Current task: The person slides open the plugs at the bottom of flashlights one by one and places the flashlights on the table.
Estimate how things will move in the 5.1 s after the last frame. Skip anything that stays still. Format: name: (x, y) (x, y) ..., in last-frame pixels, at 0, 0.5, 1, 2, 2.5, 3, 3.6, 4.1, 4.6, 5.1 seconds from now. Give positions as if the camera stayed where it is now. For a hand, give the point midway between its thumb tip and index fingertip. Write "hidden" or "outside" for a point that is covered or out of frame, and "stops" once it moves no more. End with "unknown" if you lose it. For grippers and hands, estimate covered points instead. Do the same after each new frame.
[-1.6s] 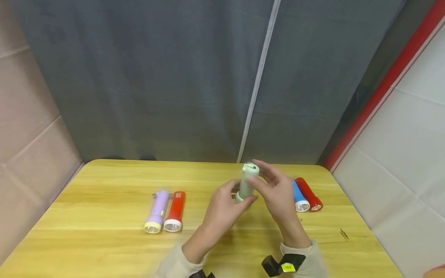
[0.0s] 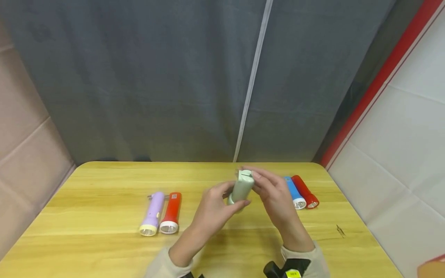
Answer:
pale green flashlight: (241, 188) (241, 190) (242, 191) (242, 193) (241, 193) (242, 193) (242, 194) stops
left hand: (246, 195) (247, 196) (247, 197) (247, 200) (247, 200) (247, 201) (247, 202) stops
right hand: (248, 172) (248, 173) (247, 175) (247, 177) (247, 178) (247, 179) (247, 181) stops

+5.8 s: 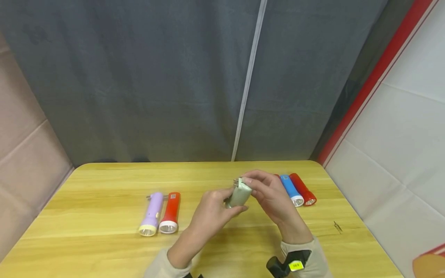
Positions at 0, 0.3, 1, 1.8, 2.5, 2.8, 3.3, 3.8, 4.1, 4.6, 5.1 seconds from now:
pale green flashlight: (240, 195) (240, 196) (240, 196) (241, 196) (236, 191) (231, 194) (227, 199) (218, 204) (210, 207) (203, 209) (201, 211)
left hand: (244, 203) (245, 204) (245, 205) (245, 204) (239, 201) (235, 203) (223, 214) (213, 223) (211, 225) (205, 231) (204, 231)
right hand: (243, 181) (243, 182) (243, 183) (242, 183) (236, 182) (233, 183) (229, 181) (218, 185) (210, 188) (204, 192) (201, 196)

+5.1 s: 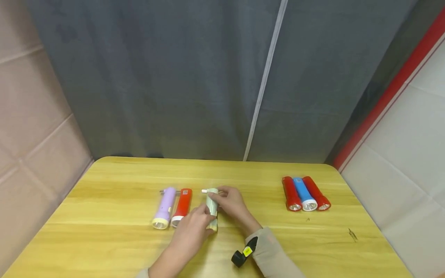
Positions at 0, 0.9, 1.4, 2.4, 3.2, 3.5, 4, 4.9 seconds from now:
pale green flashlight: (212, 208) (211, 211) (210, 212) (203, 208) stops
left hand: (214, 229) (214, 229) (212, 229) (204, 225) (216, 219) (238, 220) (261, 218) (283, 205)
right hand: (212, 193) (209, 199) (211, 211) (204, 207) (220, 200) (242, 191) (267, 182) (285, 181)

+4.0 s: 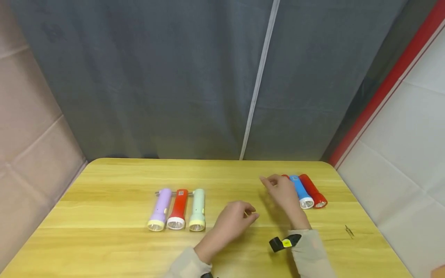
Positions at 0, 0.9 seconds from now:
all-red flashlight: (286, 179) (288, 191)
left hand: (258, 217) (280, 203)
right hand: (264, 181) (281, 180)

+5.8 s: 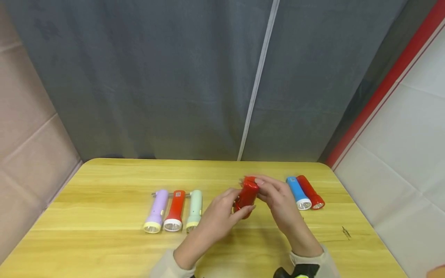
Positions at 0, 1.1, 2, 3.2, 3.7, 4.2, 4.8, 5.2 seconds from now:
left hand: (251, 202) (251, 204) (251, 206) (252, 209) stops
right hand: (252, 178) (250, 182) (248, 184) (248, 186) stops

